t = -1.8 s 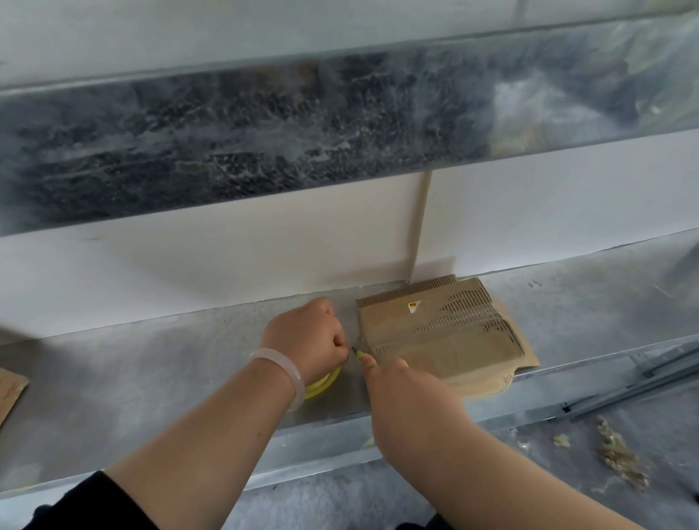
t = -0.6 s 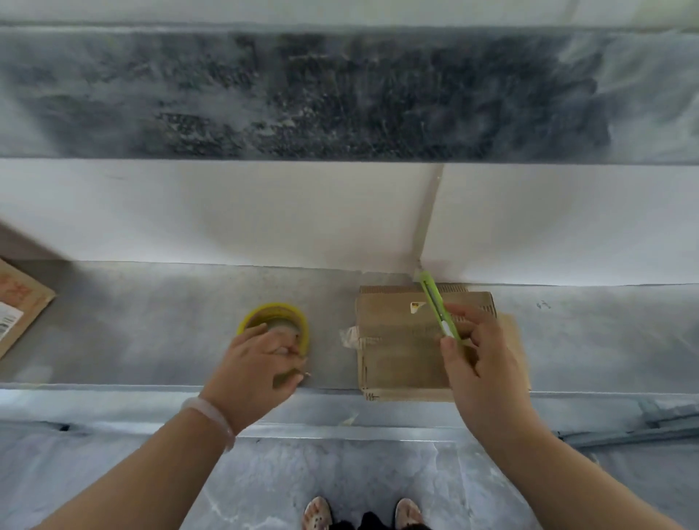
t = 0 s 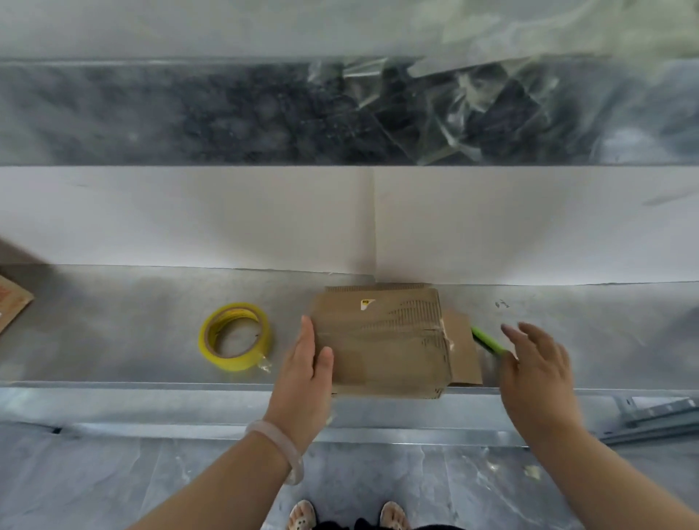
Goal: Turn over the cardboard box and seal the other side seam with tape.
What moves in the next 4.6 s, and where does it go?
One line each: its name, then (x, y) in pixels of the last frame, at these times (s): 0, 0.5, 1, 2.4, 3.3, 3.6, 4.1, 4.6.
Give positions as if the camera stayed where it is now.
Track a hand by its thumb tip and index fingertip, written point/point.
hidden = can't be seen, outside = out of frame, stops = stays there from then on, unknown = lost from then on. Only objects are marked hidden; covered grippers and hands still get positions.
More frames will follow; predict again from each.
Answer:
small brown cardboard box: (382, 341) (387, 343) (384, 341) (397, 341) (419, 359) (388, 318) (383, 307) (383, 307)
yellow tape roll: (235, 337) (235, 337) (235, 337) (235, 337) (235, 337) (235, 337) (235, 338) (264, 292)
green utility knife: (491, 345) (545, 342) stops
left hand: (326, 344)/(308, 311) (355, 325)/(323, 313) (366, 311)/(328, 313) (376, 344)/(352, 291) (422, 383)/(379, 277) (360, 353)/(339, 293) (244, 386)/(246, 360) (252, 308)/(269, 272)
right hand: (504, 356)/(500, 333) (414, 320)/(420, 325) (403, 310)/(427, 325) (494, 372)/(495, 331) (474, 356)/(479, 313) (426, 331)/(424, 281) (399, 366)/(416, 293) (266, 296)/(281, 245)

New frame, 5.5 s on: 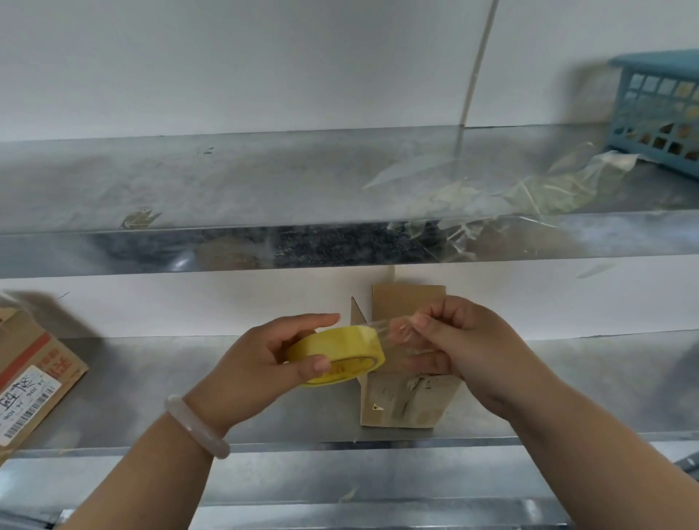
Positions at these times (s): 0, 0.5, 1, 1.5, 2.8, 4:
yellow tape roll: (335, 354) (340, 355) (344, 365) (349, 368) (349, 370) (334, 373)
left hand: (335, 363)/(344, 319) (357, 358)/(367, 323) (378, 368)/(372, 342) (379, 368)/(378, 341) (376, 364)/(376, 342) (364, 385)/(366, 348)
right hand: (410, 318)/(404, 330) (459, 333)/(455, 342) (481, 359)/(479, 371) (471, 361)/(467, 372) (448, 367)/(424, 336) (398, 364)/(387, 338)

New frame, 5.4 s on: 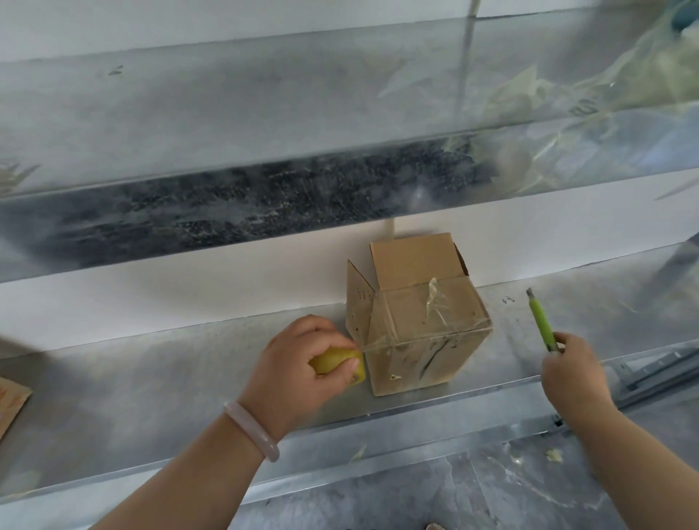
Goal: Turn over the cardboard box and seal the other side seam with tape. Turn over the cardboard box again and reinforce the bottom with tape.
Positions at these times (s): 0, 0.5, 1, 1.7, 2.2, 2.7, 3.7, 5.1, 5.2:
yellow tape roll: (335, 363) (336, 366) (336, 367) (335, 378) (351, 391) (360, 381) (311, 365) (358, 372) (358, 372)
green utility knife: (545, 328) (404, 374) (376, 368) (424, 327) (391, 374) (390, 363) (491, 347) (522, 343) (522, 343)
left hand: (356, 361)/(357, 350) (354, 353)/(355, 350) (353, 342)/(354, 345) (354, 344)/(353, 349) (369, 357)/(369, 358) (371, 351)/(369, 353) (341, 401)/(342, 387) (458, 348)/(409, 269) (469, 350)/(445, 270)
right hand: (557, 358)/(549, 338) (416, 413)/(387, 361) (400, 411)/(407, 350) (426, 358)/(419, 355) (421, 444)/(396, 369) (426, 411)/(401, 342) (496, 354)/(485, 327) (507, 374)/(479, 335) (496, 366)/(485, 360)

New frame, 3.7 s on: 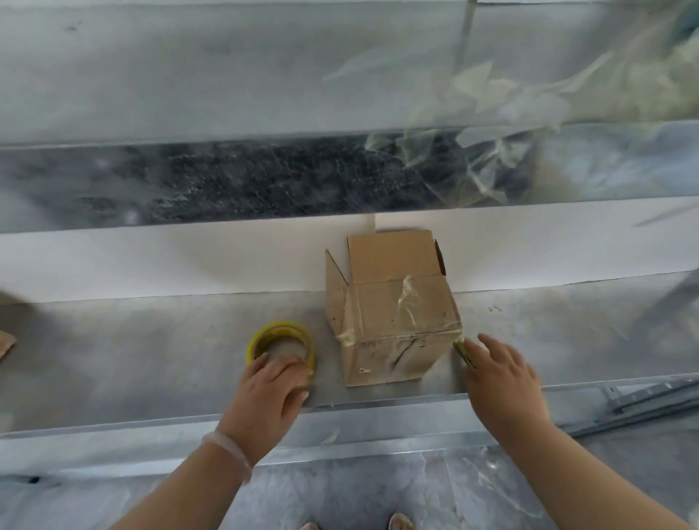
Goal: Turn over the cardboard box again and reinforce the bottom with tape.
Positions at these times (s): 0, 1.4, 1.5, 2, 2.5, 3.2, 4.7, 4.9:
small brown cardboard box: (396, 315) (396, 315) (396, 315) (453, 348) (406, 339) (373, 323) stops
yellow tape roll: (281, 350) (307, 366) (307, 366) (307, 366) (307, 366) (286, 360) (77, 380) (7, 428)
green utility knife: (466, 354) (495, 351) stops
left hand: (305, 388)/(310, 375) (417, 354)/(375, 268) (430, 357)/(416, 273) (396, 314)/(382, 282) (353, 344)/(338, 317) (301, 388)/(309, 377) (229, 369)/(262, 292) (200, 386)/(230, 304)
right hand: (469, 362)/(464, 334) (472, 384)/(456, 341) (466, 374)/(460, 366) (540, 385)/(523, 335) (475, 336)/(474, 299) (413, 348)/(380, 312) (301, 298)/(287, 315) (312, 304)/(296, 322)

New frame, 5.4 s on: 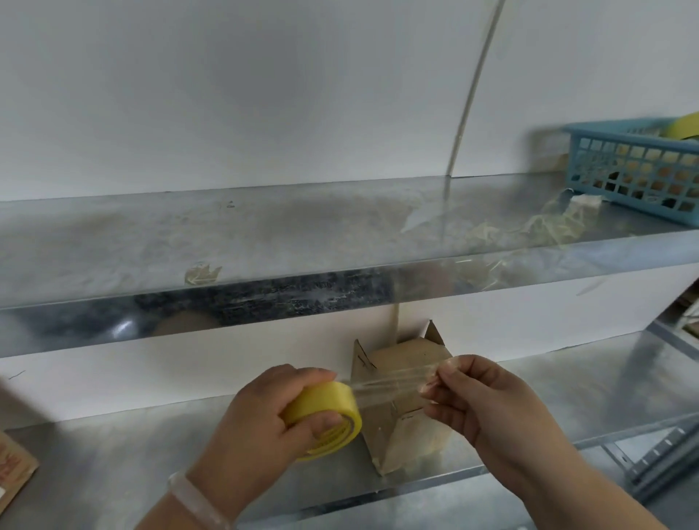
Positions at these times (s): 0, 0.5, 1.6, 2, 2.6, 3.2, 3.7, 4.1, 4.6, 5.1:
yellow tape roll: (320, 419) (373, 407) (392, 420) (392, 422) (387, 419) (378, 408) (357, 417) (352, 423) (353, 414) (358, 425)
green utility knife: (510, 406) (510, 406) (510, 406) (510, 406) (510, 406) (510, 406) (510, 406) (510, 406) (510, 406) (492, 407)
left hand: (343, 421)/(339, 367) (385, 411)/(377, 382) (393, 425)/(388, 395) (395, 424)/(387, 395) (393, 420)/(388, 391) (398, 415)/(377, 395) (382, 426)/(362, 403) (382, 438)/(363, 397) (366, 410)/(364, 415) (364, 414)/(367, 420)
right hand: (440, 364)/(438, 373) (495, 362)/(495, 368) (454, 443)/(464, 443) (471, 379)/(458, 352) (441, 399)/(416, 365) (403, 402)/(383, 391) (403, 403)/(387, 388) (404, 402)/(387, 386) (406, 400)/(387, 381) (501, 420)/(506, 417)

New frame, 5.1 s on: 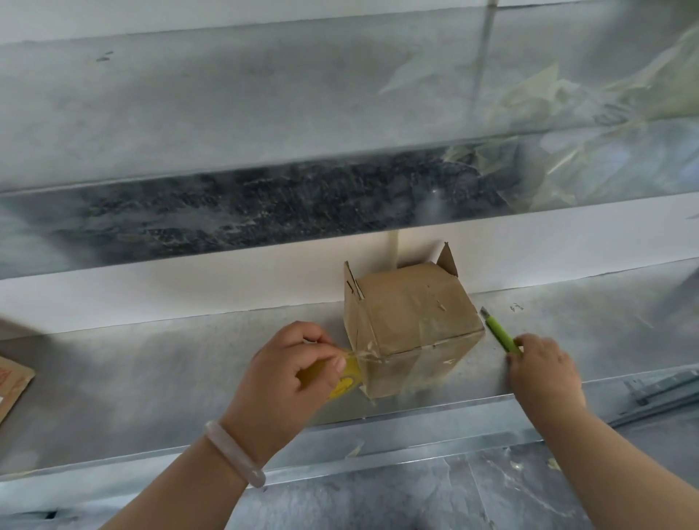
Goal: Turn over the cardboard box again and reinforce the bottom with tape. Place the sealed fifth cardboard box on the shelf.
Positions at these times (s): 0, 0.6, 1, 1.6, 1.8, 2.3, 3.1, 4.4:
small brown cardboard box: (412, 326) (412, 326) (412, 326) (412, 326) (412, 326) (412, 326) (406, 322) (437, 343)
yellow tape roll: (331, 374) (324, 373) (325, 372) (297, 352) (310, 354) (300, 377) (308, 383) (308, 383)
green utility knife: (505, 338) (367, 374) (359, 372) (446, 433) (528, 349) (493, 342) (537, 349) (537, 349)
left hand: (341, 357)/(348, 361) (335, 361)/(337, 360) (338, 358)/(338, 360) (293, 346)/(295, 349) (311, 354)/(313, 356) (340, 406)/(332, 385) (365, 321)/(348, 290) (441, 317)/(434, 285)
right hand: (512, 352)/(518, 348) (394, 448)/(366, 363) (391, 472)/(365, 357) (462, 456)/(451, 423) (532, 381)/(524, 346) (498, 345)/(496, 313) (465, 313)/(446, 294) (511, 366)/(496, 335)

